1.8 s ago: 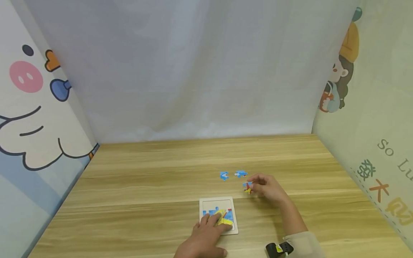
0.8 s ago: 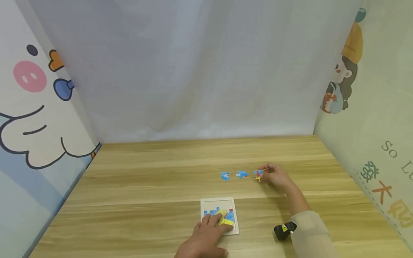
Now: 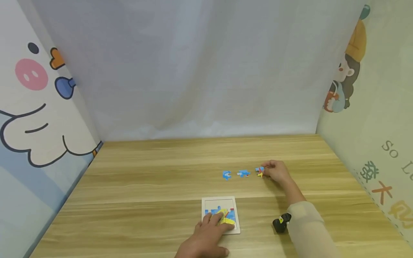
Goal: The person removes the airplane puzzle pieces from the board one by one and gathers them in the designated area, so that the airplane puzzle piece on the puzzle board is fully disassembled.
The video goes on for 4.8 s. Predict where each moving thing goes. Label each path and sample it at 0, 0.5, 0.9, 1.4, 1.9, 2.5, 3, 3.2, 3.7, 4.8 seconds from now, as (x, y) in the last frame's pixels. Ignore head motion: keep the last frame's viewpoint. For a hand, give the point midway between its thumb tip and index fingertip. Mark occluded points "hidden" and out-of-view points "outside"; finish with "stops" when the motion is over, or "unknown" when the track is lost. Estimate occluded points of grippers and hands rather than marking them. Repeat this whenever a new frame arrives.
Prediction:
left hand: (227, 233) (227, 234) (227, 234) (227, 233) (227, 230) (221, 235) (220, 241) stops
right hand: (257, 166) (258, 166) (258, 166) (258, 167) (255, 170) (250, 177) (236, 182) (230, 184) (219, 190) (209, 204)

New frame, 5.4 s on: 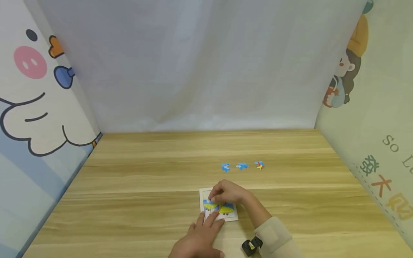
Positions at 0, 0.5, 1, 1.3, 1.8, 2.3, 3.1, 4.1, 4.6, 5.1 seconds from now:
blue puzzle piece with yellow wing: (208, 204) (209, 204) (210, 201) (211, 198) (219, 194) (229, 188) (230, 182) stops
right hand: (209, 196) (209, 197) (211, 193) (211, 190) (217, 186) (228, 181) (228, 175) stops

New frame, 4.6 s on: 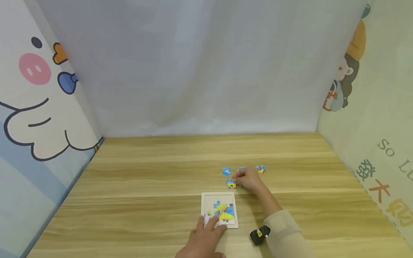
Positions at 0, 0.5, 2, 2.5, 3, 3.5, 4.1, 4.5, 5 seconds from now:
right hand: (231, 177) (231, 177) (220, 192) (216, 200) stops

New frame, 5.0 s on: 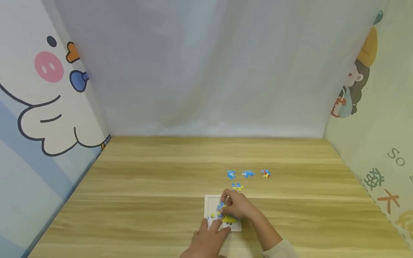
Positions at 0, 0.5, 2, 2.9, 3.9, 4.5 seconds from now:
yellow and blue fuselage puzzle piece: (221, 207) (222, 206) (235, 202) (251, 196) (253, 185) (252, 185)
right hand: (219, 202) (221, 200) (232, 193) (247, 187) (249, 178) (248, 177)

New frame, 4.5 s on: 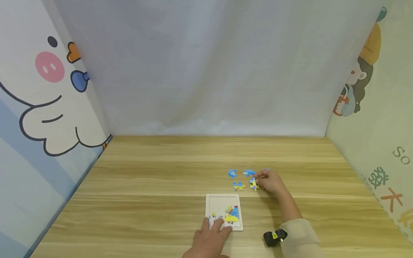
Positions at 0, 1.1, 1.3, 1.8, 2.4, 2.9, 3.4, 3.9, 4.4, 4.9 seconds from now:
blue and yellow puzzle piece with red corner: (234, 211) (234, 211) (234, 211) (234, 211) (234, 211) (234, 211) (234, 211) (234, 212) (235, 209) (244, 204)
right hand: (250, 177) (247, 186) (244, 189) (236, 196) (233, 203) (233, 205) (234, 205) (233, 205) (235, 203) (243, 197)

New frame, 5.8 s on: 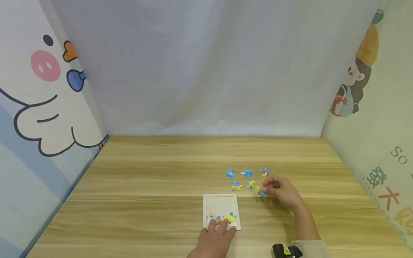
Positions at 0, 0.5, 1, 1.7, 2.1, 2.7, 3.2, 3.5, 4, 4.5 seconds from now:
blue and yellow puzzle piece with red corner: (260, 190) (267, 184) stops
right hand: (258, 185) (263, 178) (264, 176) (264, 177) (264, 176) (257, 182) (241, 186) (231, 188) (217, 194) (213, 202)

